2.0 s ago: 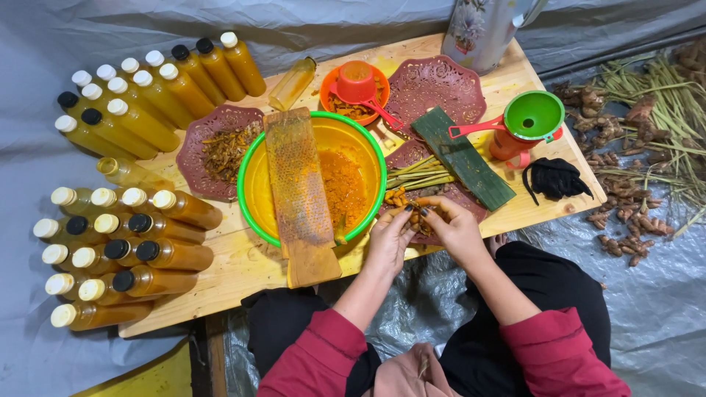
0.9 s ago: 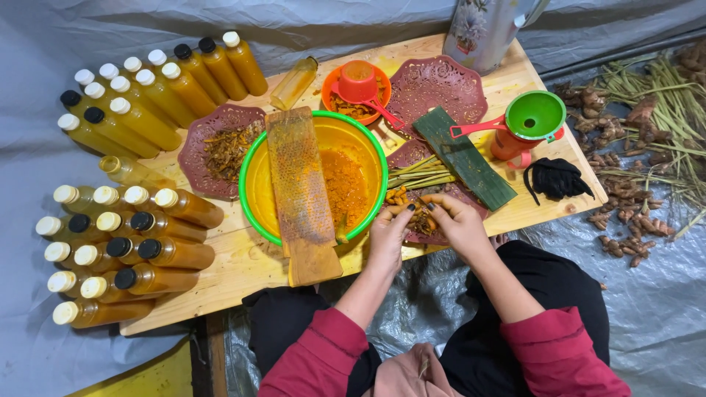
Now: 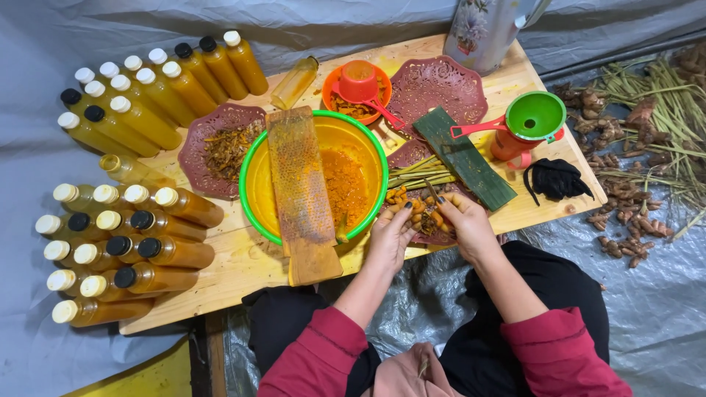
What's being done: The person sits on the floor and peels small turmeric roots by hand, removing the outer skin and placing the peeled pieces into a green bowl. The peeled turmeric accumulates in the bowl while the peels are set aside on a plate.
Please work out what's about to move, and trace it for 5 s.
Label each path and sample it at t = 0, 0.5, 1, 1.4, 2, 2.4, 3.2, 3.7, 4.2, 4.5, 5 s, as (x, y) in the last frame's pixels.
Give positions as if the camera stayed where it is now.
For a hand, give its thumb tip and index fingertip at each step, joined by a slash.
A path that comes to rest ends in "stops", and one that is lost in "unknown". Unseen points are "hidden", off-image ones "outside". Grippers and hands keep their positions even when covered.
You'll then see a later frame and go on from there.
small turmeric root: (416, 204) (419, 215) (427, 277) (434, 279) (448, 283) (436, 259) (426, 246) (425, 244) (426, 211) (431, 219) (421, 209)
handful of peeled turmeric pieces: (439, 219) (432, 260) (427, 297) (429, 300) hidden hidden hidden hidden hidden hidden (446, 216)
left hand: (409, 207)/(408, 204) (416, 219)/(414, 219) (433, 283)/(436, 284) (435, 283)/(438, 294) (457, 296)/(457, 294) (443, 270)/(447, 265) (434, 256)/(435, 252) (431, 253)/(433, 249) (419, 221)/(423, 207) (429, 221)/(428, 216) (416, 211)/(413, 209)
right hand: (442, 199)/(438, 198) (421, 228)/(424, 216) (410, 200)/(410, 191) (463, 186)/(465, 192) (444, 214)/(446, 201) (443, 215)/(448, 202) (435, 214)/(437, 203) (434, 218)/(436, 203) (445, 217)/(442, 220) (441, 216)/(442, 223) (437, 221)/(434, 193)

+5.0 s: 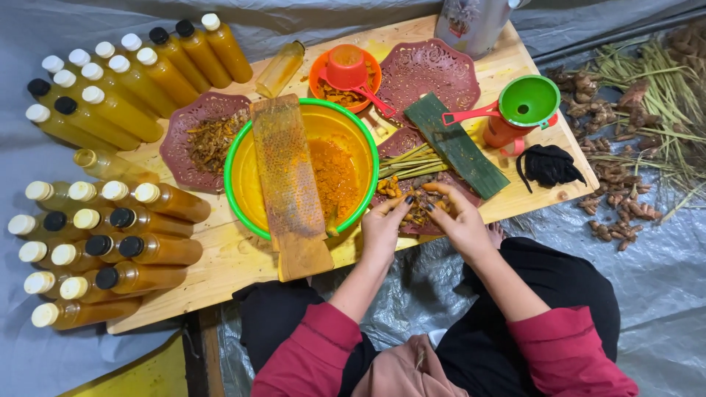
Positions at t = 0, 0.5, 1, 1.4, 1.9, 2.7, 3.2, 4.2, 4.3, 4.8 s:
handful of peeled turmeric pieces: (440, 205) (436, 208) (433, 218) (434, 209) (436, 222) (436, 220) (433, 221) (428, 212) stops
right hand: (431, 210)/(427, 182) (424, 208)/(422, 191) (430, 202)/(423, 191) (421, 209)/(418, 184) (430, 203)/(423, 193) (432, 201)/(426, 190) (428, 199)/(425, 192) (421, 200)/(418, 193) (427, 193)/(422, 184) (425, 199)/(420, 178)

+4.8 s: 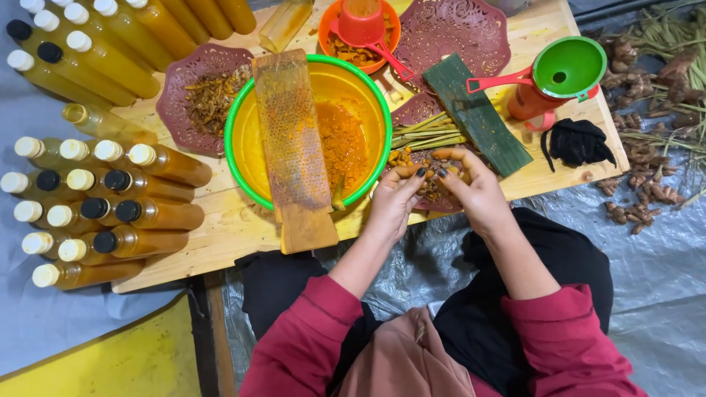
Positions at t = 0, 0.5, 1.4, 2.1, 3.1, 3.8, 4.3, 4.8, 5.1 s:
right hand: (442, 171)/(438, 149) (435, 179)/(430, 160) (438, 175)/(433, 165) (444, 171)/(439, 163) (444, 171)/(437, 160) (445, 171)/(436, 164) (439, 174)/(432, 163) (436, 180)/(429, 155) (436, 181)/(430, 165)

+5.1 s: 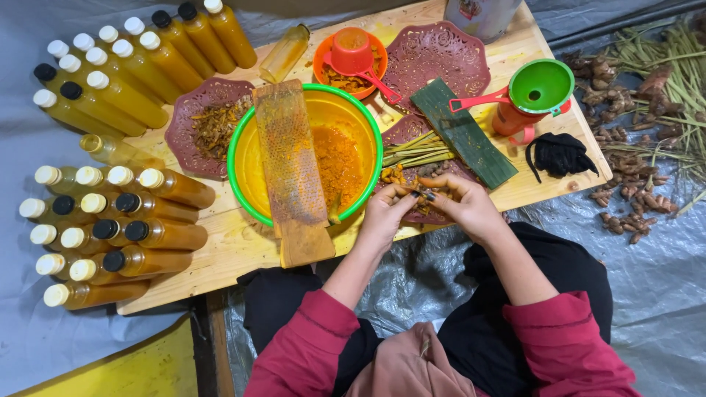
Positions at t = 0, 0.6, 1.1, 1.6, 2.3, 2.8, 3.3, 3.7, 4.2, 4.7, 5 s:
handful of peeled turmeric pieces: hidden hidden (442, 194) (440, 206) (442, 212) (444, 209) hidden hidden hidden hidden hidden
left hand: (415, 195)/(413, 193) (415, 197)/(415, 193) (417, 195)/(412, 193) (421, 198)/(416, 191) (417, 196)/(414, 189) (414, 192)/(412, 189) (412, 194)/(410, 196) (411, 192)/(410, 194) (420, 203)/(420, 205) (418, 209)/(420, 207) (417, 195)/(418, 191)
right hand: (429, 196)/(423, 181) (433, 191)/(425, 184) (432, 199)/(429, 174) (441, 190)/(434, 180) (437, 192)/(430, 182) (441, 184)/(434, 176) (428, 198)/(420, 183) (432, 196)/(422, 186) (432, 198)/(436, 192) (436, 201)/(432, 193) (435, 195)/(436, 193)

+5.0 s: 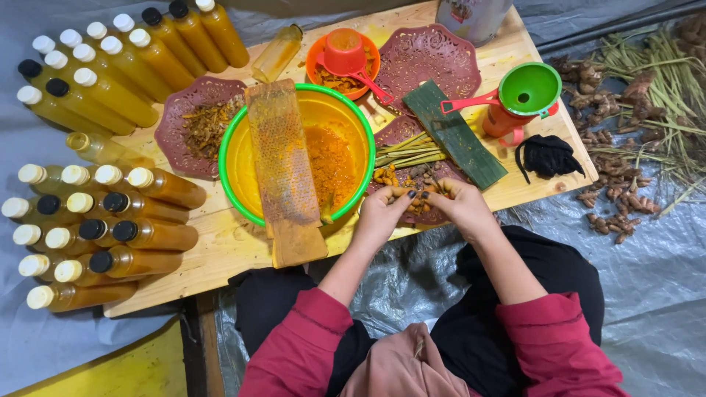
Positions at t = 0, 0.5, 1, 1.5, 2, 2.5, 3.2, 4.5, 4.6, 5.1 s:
handful of peeled turmeric pieces: hidden (437, 205) (434, 208) (430, 211) (430, 213) (432, 214) (433, 216) (428, 192) (426, 195) (427, 204)
left hand: (412, 197)/(413, 193) (407, 194)/(406, 187) (411, 198)/(406, 191) (403, 190)/(401, 188) (408, 194)/(405, 193) (408, 199)/(407, 194) (406, 197)/(405, 193) (411, 199)/(408, 189) (409, 196)/(406, 189) (407, 193)/(400, 188)
right hand: (429, 196)/(430, 195) (434, 183)/(428, 174) (425, 198)/(421, 180) (427, 193)/(422, 183) (425, 195)/(420, 187) (423, 196)/(421, 180) (427, 196)/(421, 184) (434, 179)/(430, 158) (434, 182)/(426, 163) (426, 197)/(419, 183)

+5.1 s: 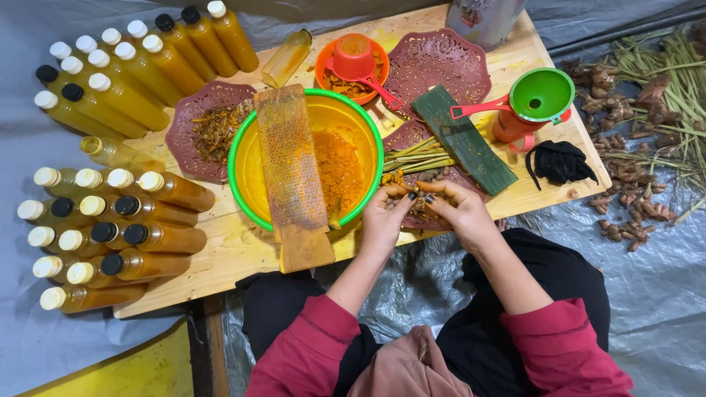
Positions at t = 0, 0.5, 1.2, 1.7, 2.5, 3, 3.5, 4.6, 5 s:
handful of peeled turmeric pieces: (433, 207) (434, 215) (437, 214) (440, 213) (451, 196) (442, 212) (448, 213) (441, 215) (441, 200)

